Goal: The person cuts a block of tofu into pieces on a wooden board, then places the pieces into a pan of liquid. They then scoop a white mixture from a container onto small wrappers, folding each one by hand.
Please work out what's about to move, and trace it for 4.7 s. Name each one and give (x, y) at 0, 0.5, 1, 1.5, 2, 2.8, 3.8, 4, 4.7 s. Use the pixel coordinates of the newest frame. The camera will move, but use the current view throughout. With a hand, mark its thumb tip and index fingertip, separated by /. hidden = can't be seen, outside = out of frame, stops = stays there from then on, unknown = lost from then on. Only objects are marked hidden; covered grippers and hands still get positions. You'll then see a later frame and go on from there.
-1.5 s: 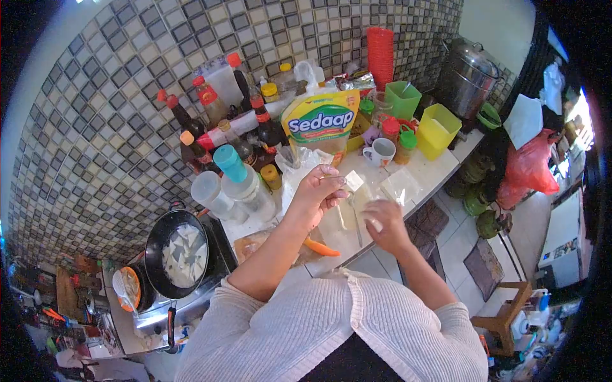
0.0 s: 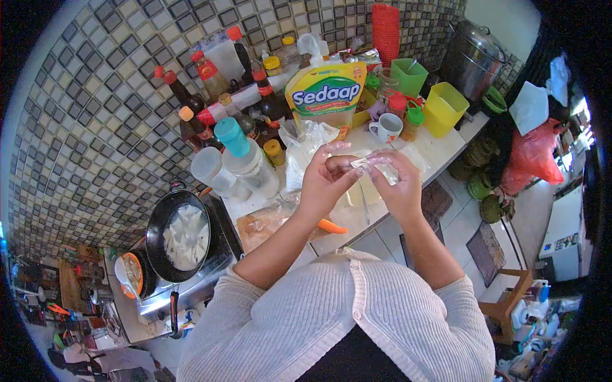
metal spoon: (364, 202) (364, 202) (364, 202) (364, 202) (364, 202) (376, 176) (384, 167) (392, 166) (348, 194)
small white square wrapper: (361, 164) (287, 193) (163, 242) hidden hidden hidden hidden hidden hidden
small white square wrapper: hidden hidden (281, 225) (281, 225) (284, 226) (293, 208) (355, 156) (358, 154) (362, 158)
left hand: (359, 174)/(347, 145) (294, 197)/(279, 166) (170, 240)/(157, 230) (264, 237)/(264, 223) (284, 230)/(284, 223) (291, 208)/(293, 202) (344, 152)/(349, 156) (344, 151)/(349, 156) (348, 156)/(350, 157)
right hand: (369, 172)/(372, 163) (322, 186)/(324, 175) (340, 194)/(341, 183) (325, 232)/(324, 224) (358, 218)/(356, 204) (405, 177)/(397, 180) (427, 180)/(423, 181) (434, 181)/(429, 181) (367, 189)/(369, 175)

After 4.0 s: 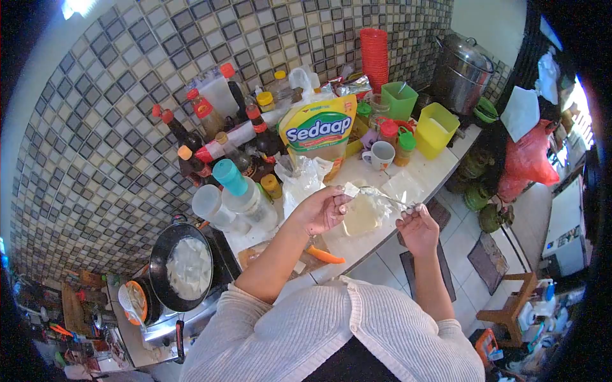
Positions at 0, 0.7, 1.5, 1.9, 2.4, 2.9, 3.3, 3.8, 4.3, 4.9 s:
metal spoon: (384, 197) (344, 225) (344, 225) (344, 225) (344, 225) (344, 225) (344, 225) (344, 225) (361, 208) (379, 208)
small white square wrapper: (351, 190) (354, 193) (357, 201) (347, 206) (218, 264) (173, 274) hidden hidden hidden hidden
small white square wrapper: hidden hidden hidden hidden (287, 258) (287, 258) (287, 258) (285, 261) (304, 249) (324, 210)
left hand: (337, 188)/(342, 192) (341, 193)/(343, 194) (350, 208)/(353, 204) (341, 212)/(341, 208) (215, 269)/(214, 265) (173, 276)/(172, 273) (246, 271)/(244, 262) (277, 270)/(276, 270) (301, 255)/(299, 254) (322, 212)/(318, 210)
right hand: (425, 209)/(420, 210) (361, 222)/(361, 209) (365, 208)/(365, 200) (348, 211)/(355, 196) (298, 264)/(292, 249) (295, 271)/(294, 264) (293, 269)/(295, 264) (362, 240)/(353, 225) (373, 215)/(369, 210) (408, 207)/(400, 210)

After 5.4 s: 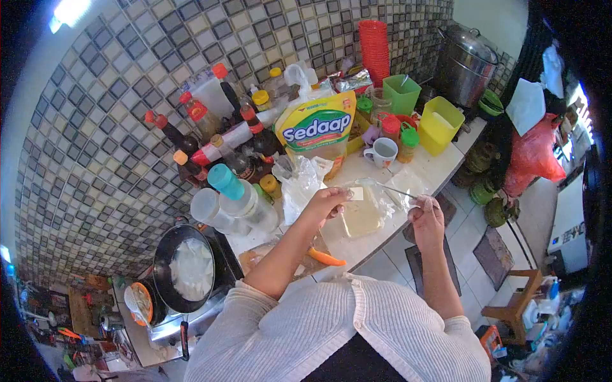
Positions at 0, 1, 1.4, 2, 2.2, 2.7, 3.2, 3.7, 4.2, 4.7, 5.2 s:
metal spoon: (396, 191) (389, 205) (344, 227) stops
small white square wrapper: (356, 194) (347, 181) (297, 179) (209, 224) (199, 237) (214, 252) (204, 264) (202, 268) (210, 265) (184, 264) hidden
left hand: (349, 195)/(349, 196) (334, 186)/(337, 189) (290, 192)/(295, 189) (198, 240)/(202, 234) (181, 252)/(186, 246) (194, 265)/(196, 263) (181, 271)/(187, 265) (178, 273)/(186, 266) (191, 277)/(195, 269) (175, 272)/(167, 264) (184, 268)/(185, 265)
right hand: (431, 200)/(420, 199) (415, 213)/(407, 208) (356, 243)/(349, 228) (240, 314)/(234, 312) (233, 309)/(229, 306) (210, 281)/(201, 279) (196, 276)/(187, 280) (195, 285)/(187, 285) (196, 278)/(195, 273) (236, 269)/(233, 256) (294, 263)/(294, 256)

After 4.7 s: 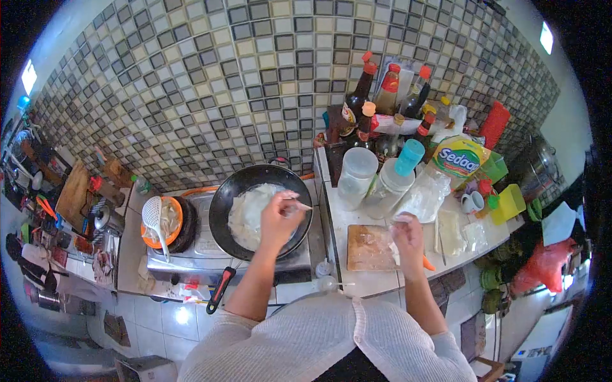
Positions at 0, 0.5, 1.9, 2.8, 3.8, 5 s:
metal spoon: (441, 243) (441, 243) (468, 233) (478, 228) (457, 236) (483, 230)
small white square wrapper: hidden (396, 248) hidden hidden (410, 236) (472, 217)
left hand: (301, 209)/(296, 196) (300, 211)/(299, 208) (406, 251)/(403, 244) (405, 253)/(400, 246) (414, 241)/(408, 237) (470, 217)/(466, 213)
right hand: (391, 234)/(395, 221) (410, 252)/(412, 246) (479, 240)/(476, 238) (495, 237)/(489, 235) (477, 242)/(469, 242) (505, 246)/(501, 247)

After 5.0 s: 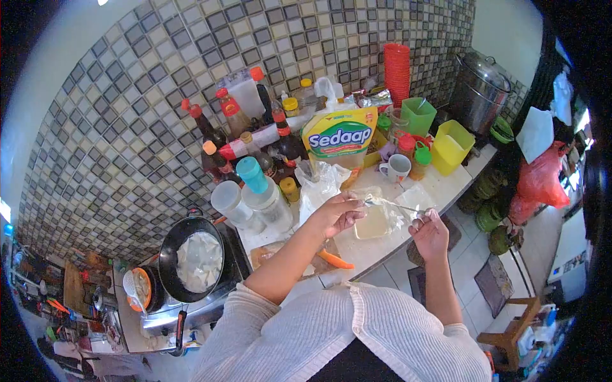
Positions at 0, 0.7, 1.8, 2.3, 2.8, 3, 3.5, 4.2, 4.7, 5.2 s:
metal spoon: (395, 205) (368, 234) (363, 235) stops
small white square wrapper: (361, 201) (362, 189) (359, 202) (360, 207) (359, 206) (356, 206) (323, 214) (210, 252) (178, 259) hidden
left hand: (359, 202)/(355, 198) (350, 193)/(335, 194) (352, 208)/(343, 200) (357, 215)/(342, 206) (356, 213)/(341, 206) (352, 212)/(337, 208) (318, 220)/(304, 217) (212, 254)/(196, 237) (181, 259)/(178, 252) (282, 263)/(283, 253)
right hand: (435, 212)/(430, 215) (374, 253)/(371, 237) (368, 213)/(370, 206) (367, 213)/(372, 205) (365, 209)/(374, 199) (362, 210)/(371, 199) (329, 220)/(332, 208) (254, 252)/(252, 240) (305, 251)/(304, 241) (383, 253)/(383, 237)

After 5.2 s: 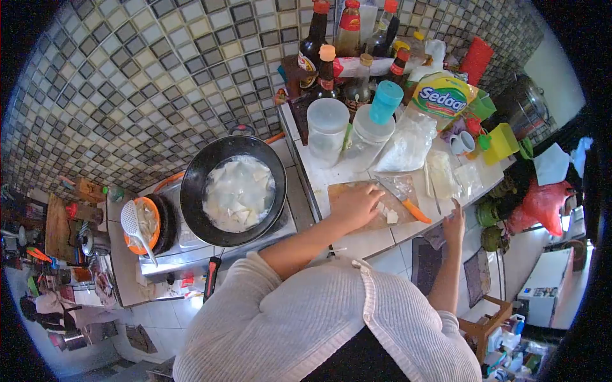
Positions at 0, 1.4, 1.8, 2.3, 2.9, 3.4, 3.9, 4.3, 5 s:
metal spoon: (434, 191) (447, 194) (473, 191) (498, 184) (495, 178) (488, 168) (502, 174) (458, 182) (471, 196)
small white square wrapper: (382, 208) (370, 208) (392, 199) (440, 183) (463, 167) (469, 157) (469, 161) (477, 164) (478, 173)
left hand: (379, 207)/(381, 196) (379, 209)/(376, 202) (401, 205)/(397, 199) (448, 189)/(443, 186) (467, 171)/(466, 168) (470, 159)/(469, 159) (470, 163)/(469, 164) (477, 166)/(477, 169) (477, 174)/(475, 176)
right hand: (449, 215)/(453, 200) (467, 205)/(459, 203) (490, 207)/(482, 202) (516, 200)/(508, 193) (511, 191)/(506, 188) (507, 184)/(503, 182) (521, 196)/(515, 189) (460, 197)/(458, 190) (490, 185)/(496, 186)

